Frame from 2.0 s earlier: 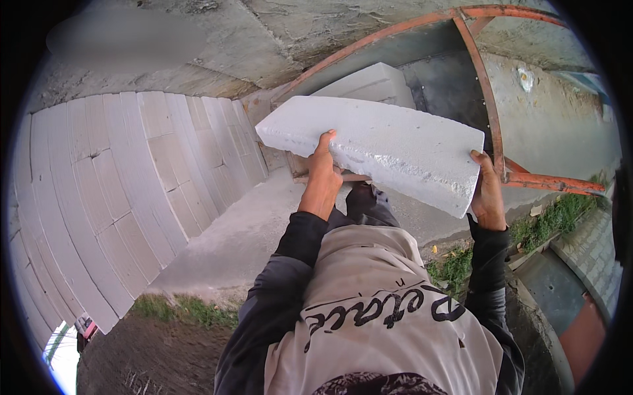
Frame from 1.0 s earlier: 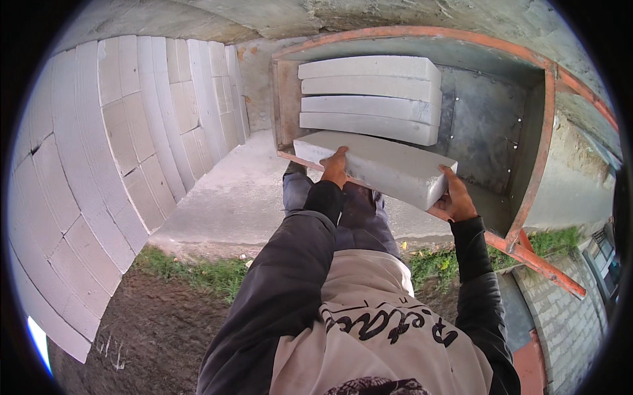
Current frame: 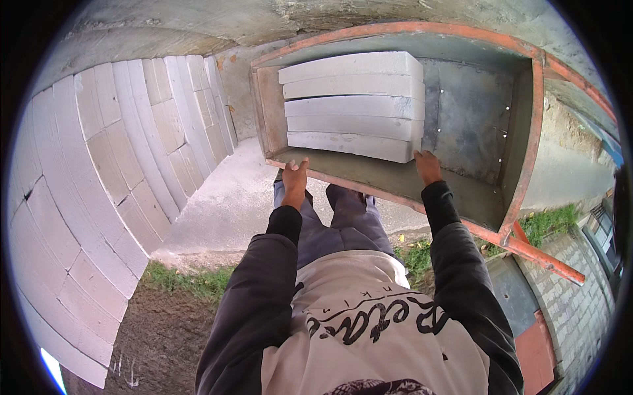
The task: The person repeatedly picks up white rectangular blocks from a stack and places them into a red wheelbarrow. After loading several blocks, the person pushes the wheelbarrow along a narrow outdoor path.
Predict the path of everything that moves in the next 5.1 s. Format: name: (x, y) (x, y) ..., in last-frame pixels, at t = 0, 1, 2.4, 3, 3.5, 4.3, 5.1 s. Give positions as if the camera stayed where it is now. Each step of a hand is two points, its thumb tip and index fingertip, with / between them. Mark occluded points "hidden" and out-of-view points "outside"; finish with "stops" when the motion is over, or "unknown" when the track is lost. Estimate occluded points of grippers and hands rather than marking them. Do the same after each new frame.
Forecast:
left hand: (307, 160)/(293, 161) (259, 127)/(249, 114) (92, 359)/(92, 380) (91, 364)/(87, 373) (90, 364)/(85, 371) (85, 360)/(83, 368) (86, 369)/(84, 368)
right hand: (412, 151)/(419, 153) (383, 170)/(390, 156) unknown

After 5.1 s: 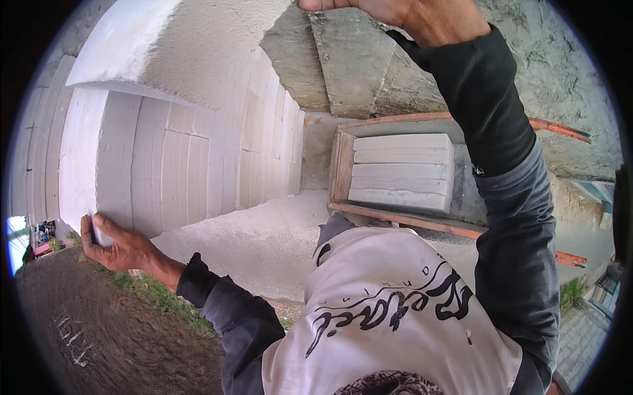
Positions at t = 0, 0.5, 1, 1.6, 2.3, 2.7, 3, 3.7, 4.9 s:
white rectangular block: (168, 44) (144, 16) (144, 32) (223, 33) (243, 41) (272, 50) (379, 55) (421, 176) (408, 163)
left hand: (98, 216)/(88, 219) (106, 208)/(93, 210) (108, 205)/(93, 210) (106, 210)/(92, 213) unknown

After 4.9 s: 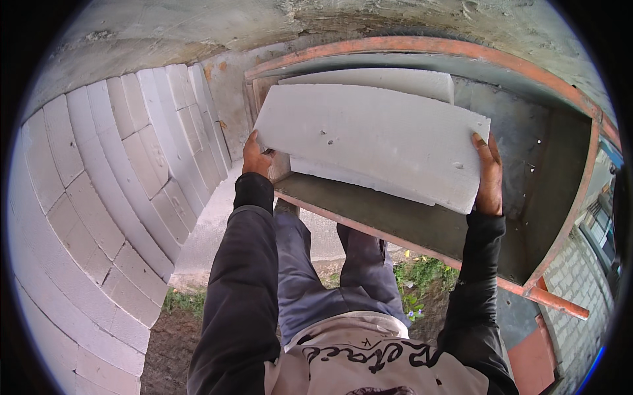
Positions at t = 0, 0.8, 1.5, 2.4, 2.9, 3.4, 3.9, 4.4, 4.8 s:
white rectangular block: (371, 140) (366, 111) (349, 105) outside stops
left hand: (254, 129)/(258, 132) (272, 114)/(276, 113) (282, 158)/(277, 151) outside unknown
right hand: (479, 140)/(473, 127) (454, 89)/(466, 89) (431, 90)/(444, 74) (149, 283)/(134, 248) (92, 341)/(83, 315) unknown

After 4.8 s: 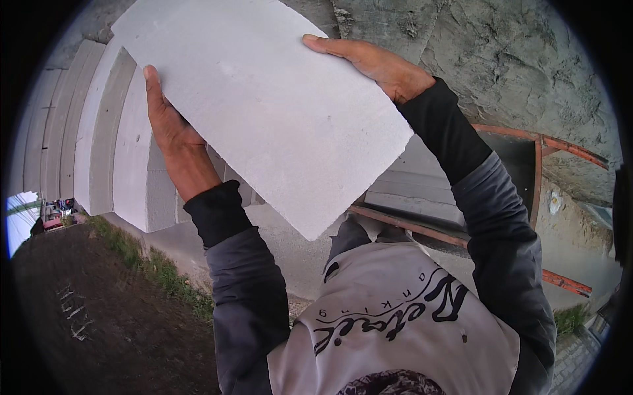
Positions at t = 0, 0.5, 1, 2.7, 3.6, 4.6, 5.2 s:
white rectangular block: (262, 99) (263, 104) (257, 110) (419, 185) (413, 218) (405, 199) (392, 194)
left hand: (152, 67)/(173, 62) (169, 62)/(178, 59) (165, 70)/(171, 68) (384, 167)/(391, 165) (390, 214)/(402, 213) (403, 216)/(399, 218) (344, 206)/(339, 204)
right hand: (311, 43)/(309, 54) (309, 48)/(296, 59) (300, 62)/(307, 63) (458, 175)/(449, 173) (419, 191)/(423, 188) (423, 184)/(428, 178) (414, 208)/(416, 204)

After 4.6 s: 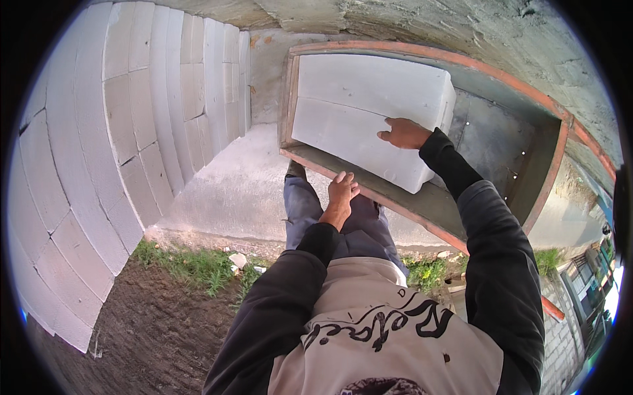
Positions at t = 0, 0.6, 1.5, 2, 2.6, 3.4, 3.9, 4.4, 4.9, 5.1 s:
white rectangular block: (358, 140) (365, 151) stops
white rectangular block: hidden hidden hidden hidden hidden (41, 273) (94, 312) (243, 340) (435, 260) (454, 252)
left hand: (350, 173)/(347, 172) (265, 175)/(263, 168) (79, 364)/(58, 338) (100, 388)/(68, 356) (103, 390)/(74, 364) (135, 377)/(118, 357) (100, 358)/(84, 284) (152, 391)/(130, 281) (448, 232)/(421, 193) (491, 241)/(465, 210)
right hand: (379, 135)/(388, 121) (362, 174)/(368, 164) (173, 176)/(179, 149) unknown

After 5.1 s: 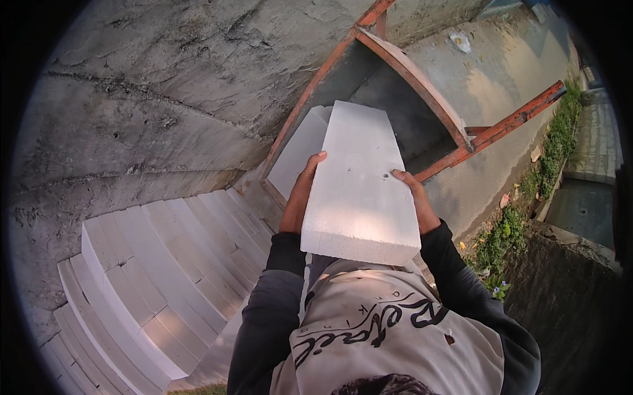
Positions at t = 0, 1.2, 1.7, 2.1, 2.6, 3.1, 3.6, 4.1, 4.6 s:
white rectangular block: (359, 181) (352, 149) (310, 127) (306, 129) (300, 126) stops
left hand: (325, 154)/(338, 159) (341, 114)/(346, 127) (245, 141)/(268, 139) (252, 128)/(267, 134) (247, 126)/(256, 132) (253, 219)/(259, 216) (183, 377)/(180, 385) (134, 339)/(125, 346) (126, 283)/(110, 299)
right hand: (397, 173)/(379, 176) (383, 160)/(365, 163) (334, 133)/(323, 135) (330, 131)/(316, 134) (329, 125)/(320, 136) (331, 175)/(327, 188) (225, 241)/(232, 242) (190, 242)/(197, 241) (238, 200)/(240, 202)

